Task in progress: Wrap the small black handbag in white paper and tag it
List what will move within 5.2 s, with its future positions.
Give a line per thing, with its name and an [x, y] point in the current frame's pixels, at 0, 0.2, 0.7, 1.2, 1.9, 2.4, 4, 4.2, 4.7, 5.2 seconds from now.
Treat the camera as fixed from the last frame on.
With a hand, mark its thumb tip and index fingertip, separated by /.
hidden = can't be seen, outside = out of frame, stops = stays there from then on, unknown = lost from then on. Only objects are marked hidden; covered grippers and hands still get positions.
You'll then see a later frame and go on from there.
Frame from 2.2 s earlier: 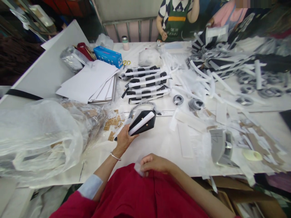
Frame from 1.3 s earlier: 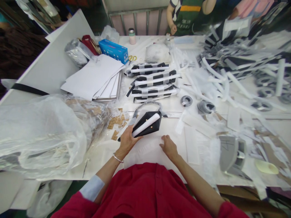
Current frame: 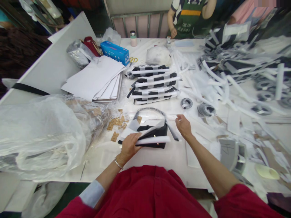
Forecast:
small black handbag: [150, 134] [149, 138] [155, 129] [156, 131] [155, 131] stops
translucent white paper strip: hidden hidden hidden hidden [158, 149] [159, 150] hidden [165, 117] [162, 127] [163, 133]
left hand: [142, 143]/[141, 134] [145, 149]/[150, 142] [151, 137]/[150, 128] [157, 139]/[157, 128] [154, 142]/[157, 138] stops
right hand: [178, 119]/[177, 116] [173, 129]/[171, 127] [181, 126]/[181, 125] unknown

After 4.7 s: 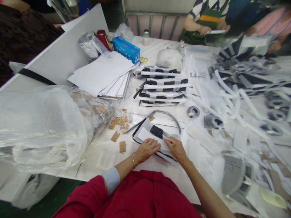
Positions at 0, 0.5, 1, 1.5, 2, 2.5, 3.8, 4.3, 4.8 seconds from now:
translucent white paper strip: [167, 134] [167, 141] [165, 140] [167, 139] [166, 137] [164, 150] [168, 141] stops
left hand: [155, 149]/[160, 145] [155, 149]/[161, 145] [155, 149]/[163, 142] [157, 148]/[164, 139] [159, 146]/[165, 136] [158, 146]/[165, 137] [158, 150]/[164, 146] [158, 150]/[165, 146] [162, 154]/[165, 149]
right hand: [166, 140]/[163, 139] [161, 154]/[160, 147] [168, 168]/[165, 163] [163, 159]/[165, 151] [163, 148]/[162, 151] [166, 158]/[165, 160] [168, 163]/[162, 160] [165, 161]/[162, 160] [166, 157]/[163, 152]

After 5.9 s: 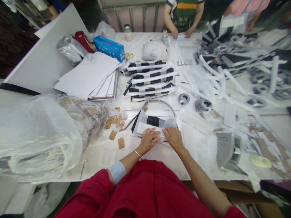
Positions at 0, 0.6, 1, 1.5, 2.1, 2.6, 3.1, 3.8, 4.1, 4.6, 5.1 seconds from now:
right hand: [163, 130]/[164, 130] [164, 138]/[163, 133] [162, 140]/[162, 140] [161, 142]/[159, 142] [162, 147]/[160, 149] [161, 148]/[160, 149] [159, 152]/[158, 155] [162, 138]/[161, 140] [162, 135]/[164, 139] stops

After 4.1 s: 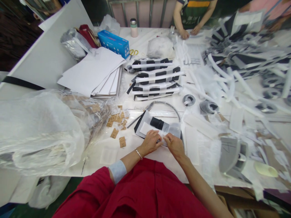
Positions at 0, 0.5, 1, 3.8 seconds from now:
right hand: [164, 137]/[166, 140] [164, 136]/[165, 139] [164, 136]/[165, 138] [214, 173]/[215, 181]

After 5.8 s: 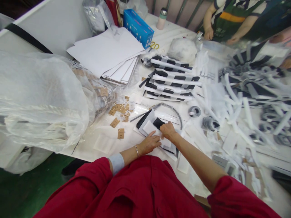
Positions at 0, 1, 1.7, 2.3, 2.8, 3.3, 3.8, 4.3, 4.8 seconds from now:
small black handbag: [158, 130] [159, 132] [168, 135] [167, 135] stops
translucent white paper strip: [162, 134] [165, 135] [175, 138] [174, 138] stops
left hand: [156, 144]/[160, 145] [153, 139]/[157, 139] [150, 148]/[149, 126] unknown
right hand: [161, 135]/[162, 132] [161, 142]/[157, 139] [152, 141]/[154, 128] [150, 138]/[154, 128] [150, 138]/[152, 128] [149, 140]/[152, 128] [155, 140]/[161, 129] [167, 148]/[176, 133] [166, 148]/[176, 135]

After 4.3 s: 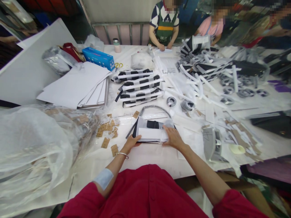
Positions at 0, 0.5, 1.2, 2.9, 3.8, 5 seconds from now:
small black handbag: [155, 130] [155, 130] [155, 130] [151, 126] [150, 125] [148, 125]
translucent white paper strip: [161, 130] [161, 130] [162, 130] [158, 125] [157, 123] [155, 124]
right hand: [162, 144]/[163, 126] [161, 144]/[163, 128] [146, 140]/[143, 133] [202, 146]/[201, 144] [181, 141]/[177, 140] [237, 143]/[233, 144]

